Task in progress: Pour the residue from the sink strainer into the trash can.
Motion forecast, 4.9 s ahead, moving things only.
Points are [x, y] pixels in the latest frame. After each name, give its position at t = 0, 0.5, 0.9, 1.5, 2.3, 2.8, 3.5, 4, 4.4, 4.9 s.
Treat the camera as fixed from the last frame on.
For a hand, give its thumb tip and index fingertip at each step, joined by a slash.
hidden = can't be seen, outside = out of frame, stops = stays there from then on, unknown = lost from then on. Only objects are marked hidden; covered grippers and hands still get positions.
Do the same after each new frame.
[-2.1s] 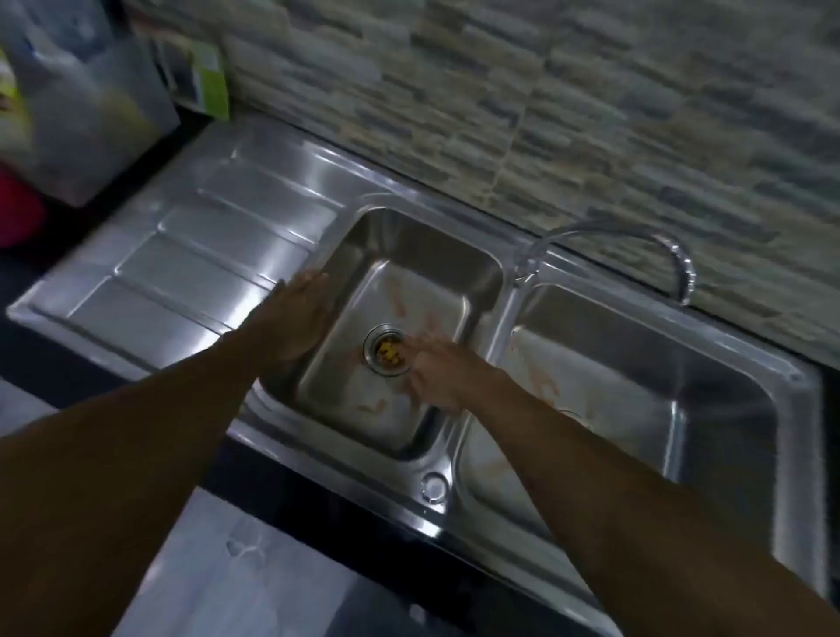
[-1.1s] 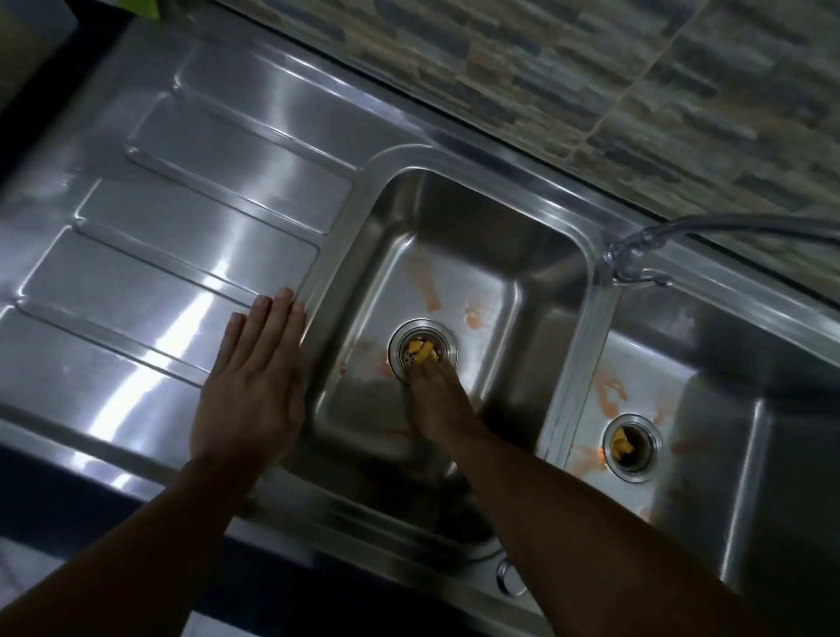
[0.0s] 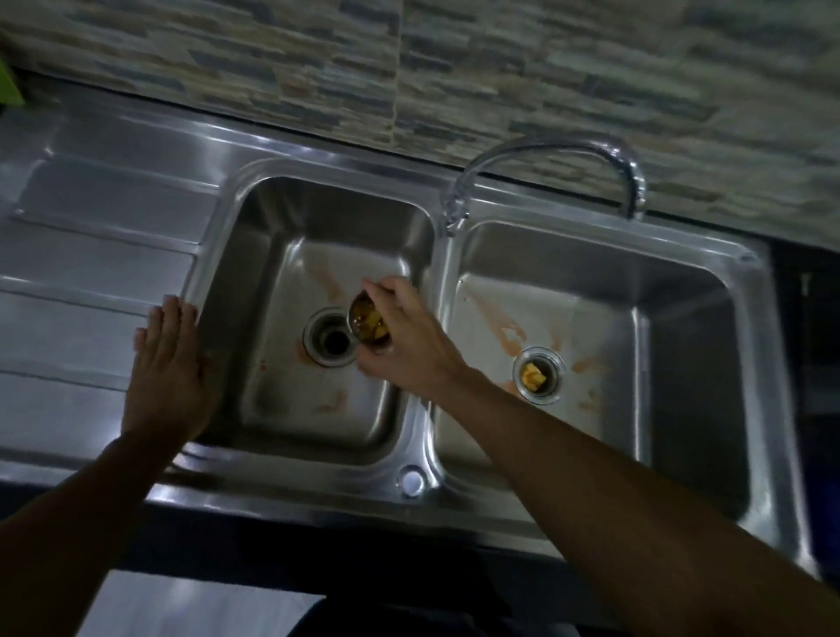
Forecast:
round metal sink strainer: [371, 319] [523, 355] [506, 395] [497, 408] [504, 407] stops
round metal sink strainer: [535, 376] [535, 376] [535, 376] [535, 376] [535, 376] [543, 372] [579, 387] [569, 416] stops
left hand: [209, 350]/[189, 309] [460, 327]/[453, 280] [475, 323]/[468, 285] [471, 323]/[470, 288] [468, 325]/[468, 292] [463, 325]/[466, 298] [471, 321]/[468, 300] [469, 316]/[467, 301] [469, 318]/[467, 297] [501, 335]/[492, 301]
right hand: [358, 353]/[367, 281] [509, 376]/[531, 325] [500, 417]/[510, 366] [498, 438]/[498, 379] [530, 394]/[527, 378] [537, 393]/[538, 376] [568, 407]/[586, 380] [558, 436]/[574, 391] [556, 436]/[578, 383] [652, 428]/[659, 391]

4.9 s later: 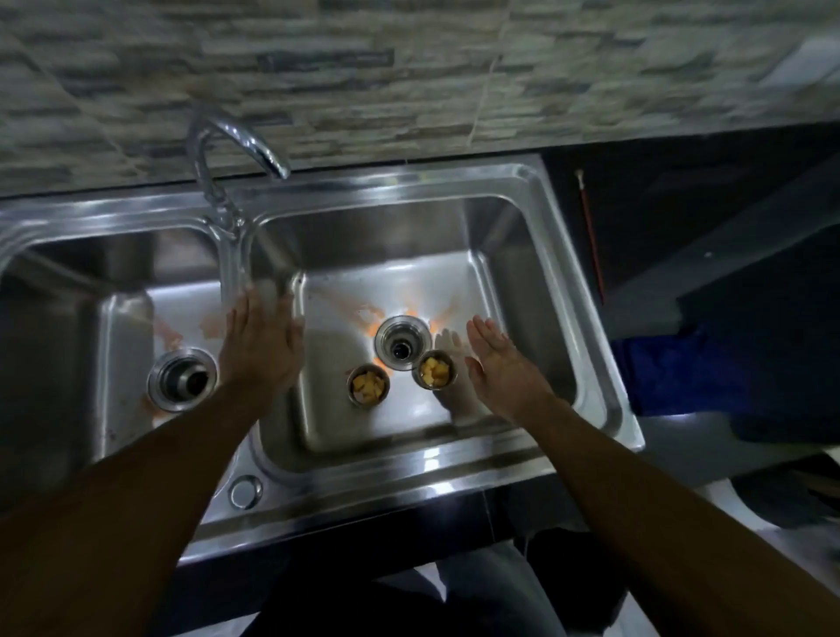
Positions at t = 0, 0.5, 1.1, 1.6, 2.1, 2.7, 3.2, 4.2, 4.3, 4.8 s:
round metal sink strainer: [367, 385] [367, 385] [367, 385] [367, 385] [367, 385] [368, 385] [398, 378] [705, 601] [675, 591] [608, 557]
thin red paintbrush: [592, 236] [592, 236] [595, 239] [541, 217] [475, 404] [466, 403] [488, 404] outside outside outside
left hand: [295, 320]/[285, 291] [452, 421]/[437, 398] [460, 416]/[447, 396] [450, 420]/[441, 403] [395, 401]/[358, 375] [380, 410]/[364, 362] [412, 407]/[391, 348] outside/[711, 573] [675, 629]/[681, 569] [604, 583]/[618, 542]
right hand: [469, 354]/[472, 319] [571, 297]/[558, 268] [599, 255]/[604, 248] [546, 243]/[542, 189] [468, 394]/[450, 378] [465, 408]/[453, 378] [489, 393]/[479, 381] outside/[766, 632] outside/[743, 636] [676, 634]/[672, 619]

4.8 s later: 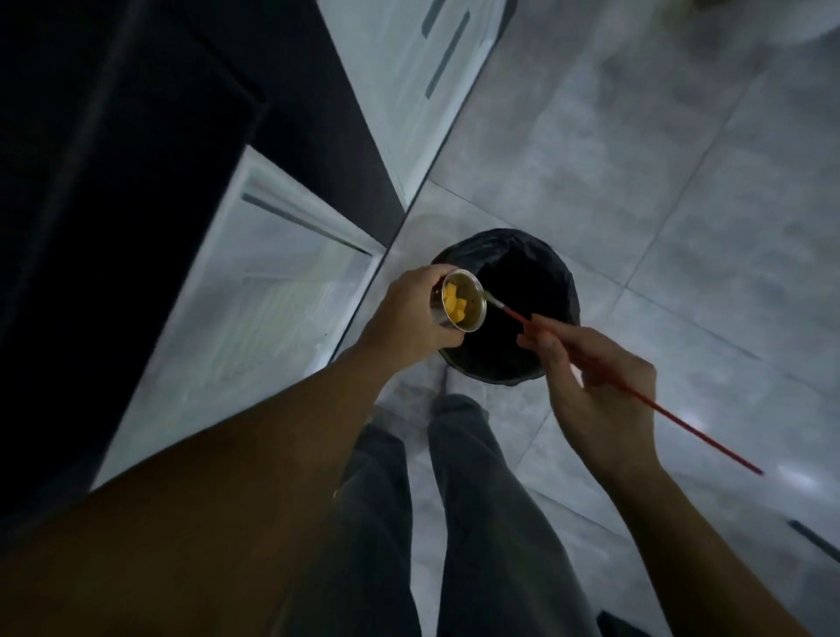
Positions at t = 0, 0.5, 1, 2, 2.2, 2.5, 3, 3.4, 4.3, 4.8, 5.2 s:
round metal sink strainer: [459, 301] [489, 317] [495, 318] [495, 316] [505, 315] [496, 314] [499, 315] [503, 318] [502, 314] [504, 277] [157, 116]
thin red paintbrush: [619, 382] [567, 369] [568, 365] [597, 363] [582, 354] [597, 356] [580, 352] [580, 351] [601, 356] [718, 347] outside
left hand: [468, 339]/[456, 271] [492, 345]/[489, 292] [498, 343]/[496, 295] [496, 340]/[495, 288] [504, 342]/[507, 285] [497, 339]/[497, 285] [503, 342]/[499, 295] [505, 342]/[505, 293] [504, 342]/[502, 288] [528, 324]/[501, 240] [314, 315]/outside
right hand: [548, 338]/[539, 319] [525, 342]/[520, 329] [540, 342]/[522, 331] [566, 346]/[559, 334] [549, 341]/[544, 328] [568, 341]/[562, 331] [551, 336]/[547, 324] [550, 336]/[543, 327] [571, 336]/[566, 328] [673, 308]/[661, 296] outside

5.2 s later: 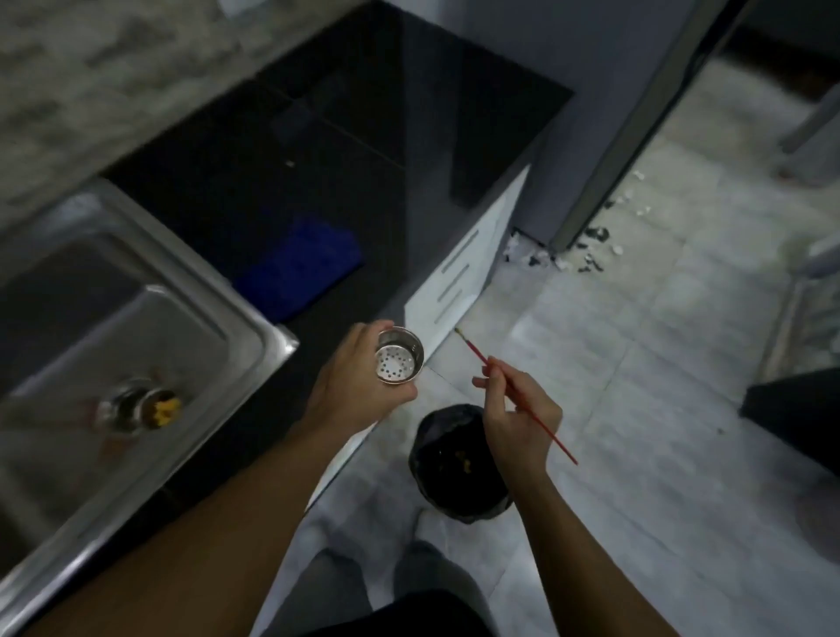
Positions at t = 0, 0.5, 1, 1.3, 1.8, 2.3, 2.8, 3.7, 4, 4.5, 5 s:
round metal sink strainer: [396, 355] [98, 373] [53, 480] [71, 480] [80, 480] [75, 481] [75, 481] [75, 481] [75, 481] hidden hidden
round metal sink strainer: [160, 408] [160, 408] [160, 408] [160, 408] [160, 408] [162, 410] [124, 421] [420, 375] [455, 410] [465, 426] [454, 441]
thin red paintbrush: [516, 397] [192, 356] [101, 443] [111, 434] [124, 435] [115, 422] [116, 422] [500, 432] [532, 452] [509, 467] [492, 470]
left hand: [415, 389]/[397, 327] [135, 397]/[91, 354] [74, 492]/[46, 466] [90, 490]/[57, 467] [111, 486]/[73, 463] [169, 421]/[136, 390] [137, 428]/[107, 402] [437, 406]/[415, 350] [466, 433]/[454, 383] [466, 445]/[467, 407] [456, 455]/[456, 423]
right hand: [496, 370]/[490, 357] [174, 344]/[160, 325] [76, 434]/[93, 428] [94, 434]/[109, 428] [104, 426]/[118, 417] [90, 415]/[116, 408] [101, 415]/[101, 404] [488, 394]/[484, 379] [514, 421]/[510, 406] [486, 442]/[477, 433] [475, 449]/[467, 443]

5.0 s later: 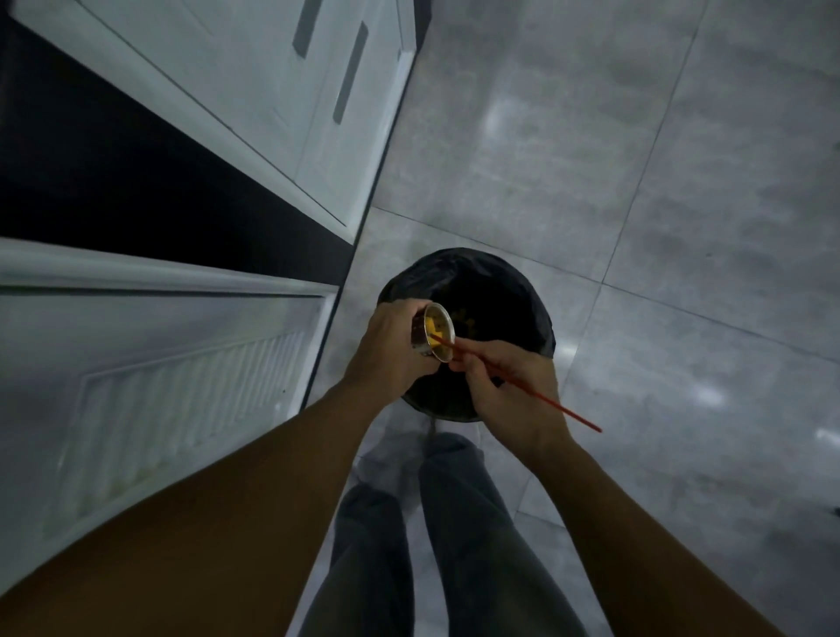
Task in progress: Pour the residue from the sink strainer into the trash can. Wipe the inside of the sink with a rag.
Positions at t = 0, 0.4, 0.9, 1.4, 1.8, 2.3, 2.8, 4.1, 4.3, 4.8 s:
round metal sink strainer: [434, 332] [425, 334] [437, 342] [439, 343] [424, 341] [436, 344] [444, 353] hidden outside outside
thin red paintbrush: [514, 382] [529, 383] [530, 390] [520, 384] [539, 389] [543, 392] [549, 401] hidden hidden outside
left hand: [442, 362]/[427, 303] [431, 363]/[419, 305] [443, 372]/[434, 318] [447, 371]/[433, 317] [431, 368]/[418, 316] [442, 371]/[432, 317] [453, 383]/[436, 318] unknown
right hand: [471, 352]/[452, 345] [481, 360]/[465, 345] [491, 366]/[478, 350] [478, 363]/[462, 352] [497, 366]/[484, 355] [497, 366]/[485, 354] [508, 381]/[493, 366] unknown

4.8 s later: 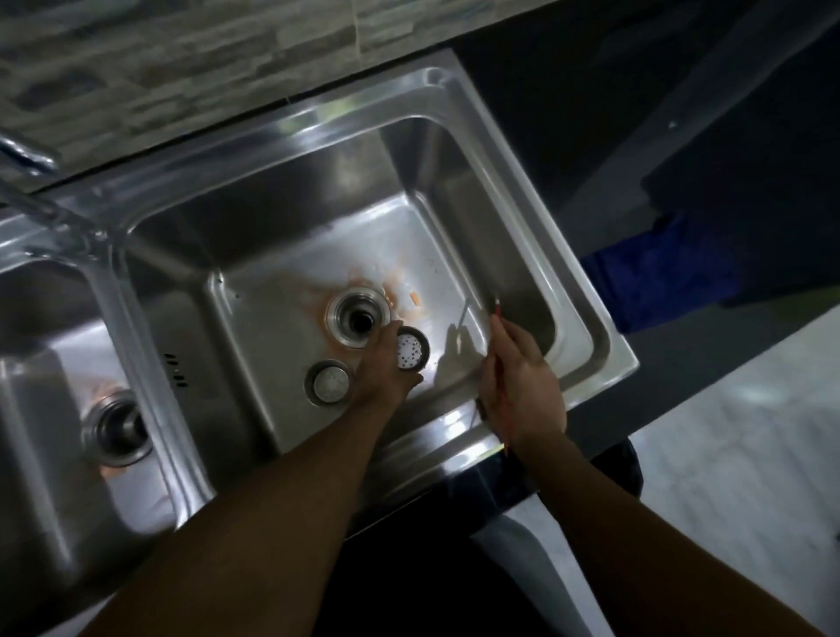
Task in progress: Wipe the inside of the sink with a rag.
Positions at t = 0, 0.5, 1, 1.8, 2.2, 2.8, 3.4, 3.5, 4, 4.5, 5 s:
thin red paintbrush: [501, 381] [503, 379] [504, 359] [568, 161] [556, 156] [563, 154] stops
dark blue rag: [661, 273] [661, 273] [661, 273] [661, 273] [661, 273] [661, 273] [661, 273] [668, 266] [648, 280] [488, 305] [168, 407]
left hand: [424, 379]/[399, 323] [430, 375]/[396, 318] [437, 350]/[437, 335] [517, 384]/[497, 369] [522, 381]/[505, 373] [530, 358]/[509, 335] [638, 338]/[626, 291] [631, 323]/[624, 298] [641, 306]/[621, 303] [373, 393]/[366, 383] [78, 589]/[84, 533]
right hand: [491, 347]/[493, 312] [489, 349]/[490, 315] [497, 342]/[491, 302] [583, 167]/[551, 113] [568, 151]/[539, 114] [636, 196]/[609, 154] [691, 318]/[681, 247] [683, 323]/[678, 248] [654, 305]/[639, 242] [526, 314]/[487, 268] [206, 418]/[162, 369]

